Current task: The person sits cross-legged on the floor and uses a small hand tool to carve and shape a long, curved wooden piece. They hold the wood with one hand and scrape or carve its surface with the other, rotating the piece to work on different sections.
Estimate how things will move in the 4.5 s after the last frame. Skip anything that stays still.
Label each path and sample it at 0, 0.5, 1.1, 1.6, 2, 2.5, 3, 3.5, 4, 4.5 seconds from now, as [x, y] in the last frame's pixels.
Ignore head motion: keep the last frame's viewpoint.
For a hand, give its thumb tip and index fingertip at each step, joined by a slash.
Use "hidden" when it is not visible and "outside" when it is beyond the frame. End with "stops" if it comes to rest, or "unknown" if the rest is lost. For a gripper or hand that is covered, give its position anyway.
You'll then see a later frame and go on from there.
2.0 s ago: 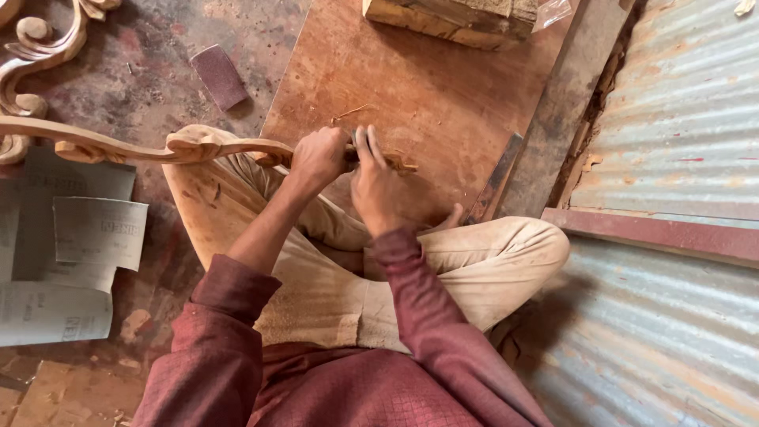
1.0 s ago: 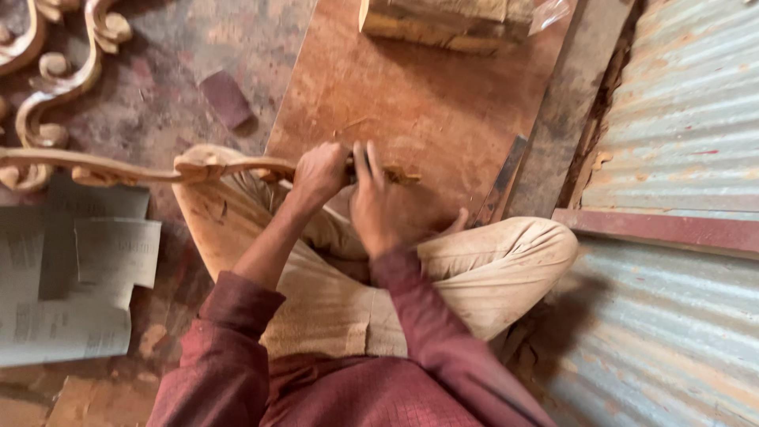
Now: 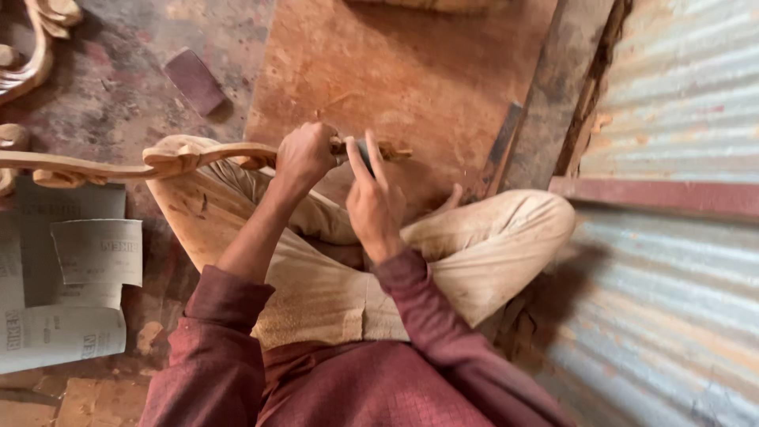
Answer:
small folded grey sandpaper: [364, 157] [381, 154] [363, 136] [355, 139] [360, 144] [356, 132] [358, 147] [361, 144] [369, 139] [359, 167]
right hand: [363, 171]/[351, 135] [379, 166]/[380, 139] [351, 134]/[369, 134] [348, 137]/[360, 141] [348, 135]/[359, 144] [348, 138]/[362, 148] [349, 134]/[362, 145] [351, 139]/[365, 151] [360, 135]/[365, 147] [362, 143]/[364, 162]

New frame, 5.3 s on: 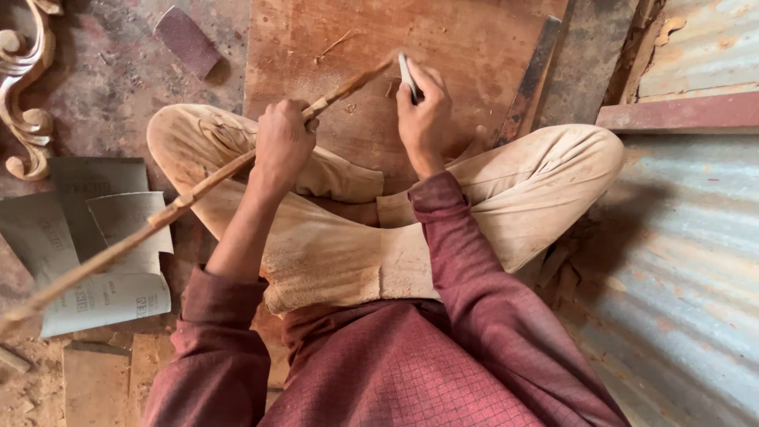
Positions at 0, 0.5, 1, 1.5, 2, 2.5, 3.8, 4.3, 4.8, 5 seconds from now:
long curved carved wooden strip: [180, 205] [184, 191] [185, 183] [183, 187] [184, 189] [180, 189] [178, 192] [179, 197] [180, 189] [181, 186]
small folded grey sandpaper: [407, 76] [376, 70] [385, 73] [381, 66] [375, 76] [386, 60] hidden hidden [379, 79] [377, 70]
left hand: [317, 118]/[313, 114] [340, 120]/[327, 92] [337, 106]/[328, 101] [335, 104]/[334, 91] [336, 108]/[329, 96] [322, 120]/[327, 107] [328, 108]/[325, 102] [329, 111]/[325, 104] stops
right hand: [406, 83]/[412, 57] [381, 99]/[383, 63] [396, 104]/[395, 64] [386, 102]/[381, 58] [378, 94]/[381, 58] [381, 93]/[372, 59] [367, 120]/[334, 84] [379, 111]/[368, 76] [382, 106]/[373, 65] [383, 106]/[378, 74]

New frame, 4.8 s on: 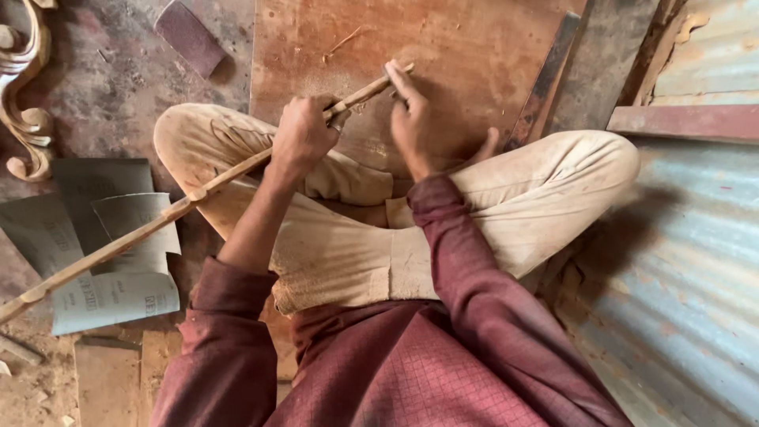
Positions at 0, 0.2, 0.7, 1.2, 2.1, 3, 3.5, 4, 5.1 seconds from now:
small folded grey sandpaper: [393, 85] [391, 75] [447, 77] [387, 93] [392, 93] [400, 89] [395, 87] hidden [401, 110]
right hand: [395, 112]/[387, 71] [396, 112]/[392, 79] [437, 91]/[446, 58] [403, 113]/[400, 70] [390, 112]/[374, 85] [396, 110]/[389, 72] [409, 110]/[400, 77] [372, 131]/[349, 106] [399, 106]/[403, 94]

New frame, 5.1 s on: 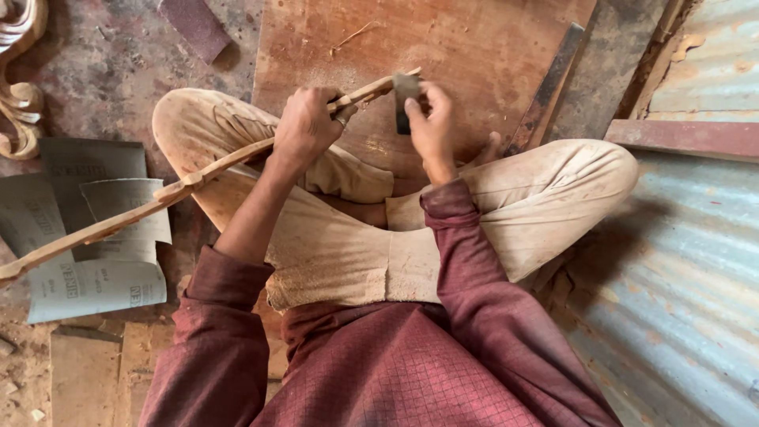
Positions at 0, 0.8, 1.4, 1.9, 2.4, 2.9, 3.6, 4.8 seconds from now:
long curved carved wooden strip: [191, 183] [194, 180] [195, 188] [197, 193] [198, 196] [183, 200] [202, 188] [215, 170]
small folded grey sandpaper: [406, 101] [391, 83] [370, 113] [372, 116] [371, 119] [376, 122] [401, 83] [372, 126]
left hand: [355, 106]/[340, 105] [352, 112]/[346, 106] [353, 115]/[344, 111] [352, 119]/[345, 112] [354, 117]/[346, 113] [358, 116]/[348, 106] [354, 113]/[343, 105] [225, 177]/[206, 170]
right hand: [405, 96]/[408, 84] [377, 76]/[390, 94] [371, 97]/[379, 104] [368, 97]/[380, 101] [364, 98]/[378, 107] [367, 95]/[380, 99] [394, 74]/[395, 87] [357, 131]/[370, 133]

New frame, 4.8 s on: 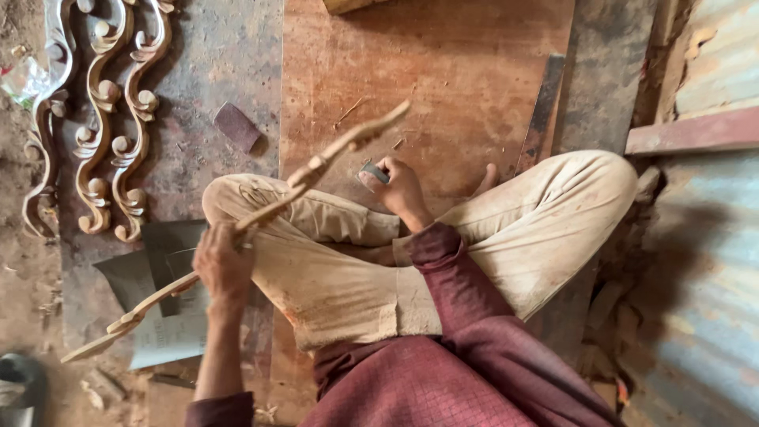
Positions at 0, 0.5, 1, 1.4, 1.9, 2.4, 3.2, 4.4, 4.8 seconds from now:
long curved carved wooden strip: [243, 225] [130, 165] [266, 137] [281, 131] [278, 132] [272, 136] [190, 178] [209, 235] [214, 226]
small folded grey sandpaper: [376, 173] [380, 168] [350, 180] [351, 196] [347, 196] [345, 201] [413, 155] [398, 145] [400, 147]
left hand: [251, 231]/[236, 226] [109, 150]/[129, 165] unknown
right hand: [362, 180]/[376, 180] [366, 172]/[381, 175] [341, 185]/[340, 187] [328, 208]/[338, 194] [327, 210]/[338, 195] [326, 213]/[336, 195] [389, 156]/[408, 153] [382, 146]/[383, 144] [384, 148]/[386, 150]

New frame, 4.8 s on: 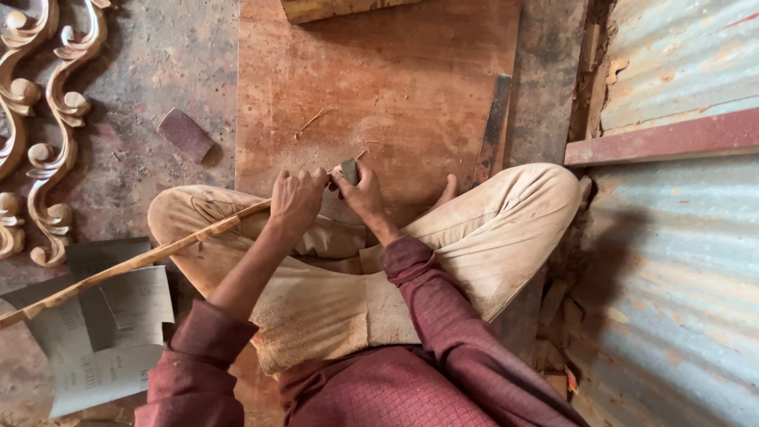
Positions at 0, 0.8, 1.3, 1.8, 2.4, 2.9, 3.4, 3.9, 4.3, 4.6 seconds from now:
long curved carved wooden strip: [142, 259] [157, 248] [146, 253] [150, 251] [150, 248] [151, 256] [152, 240] stops
small folded grey sandpaper: [349, 172] [366, 161] [346, 161] [337, 145] [338, 146] [348, 167] [348, 143] [353, 144] [359, 157] [365, 152]
left hand: [316, 184]/[316, 176] [325, 171]/[325, 175] [324, 174]/[321, 179] [324, 175]/[319, 181] [323, 173]/[317, 178] [323, 171]/[317, 176] [327, 163]/[321, 167] [334, 165]/[328, 167] [329, 163]/[323, 165] [323, 163]/[320, 166]
right hand: [333, 173]/[335, 175] [351, 153]/[359, 156] [329, 155]/[346, 156] [326, 154]/[343, 156] [328, 153]/[344, 155] [328, 146]/[344, 151] [337, 147]/[353, 149] [344, 141]/[355, 145] [343, 138]/[352, 143] [352, 143]/[361, 147]

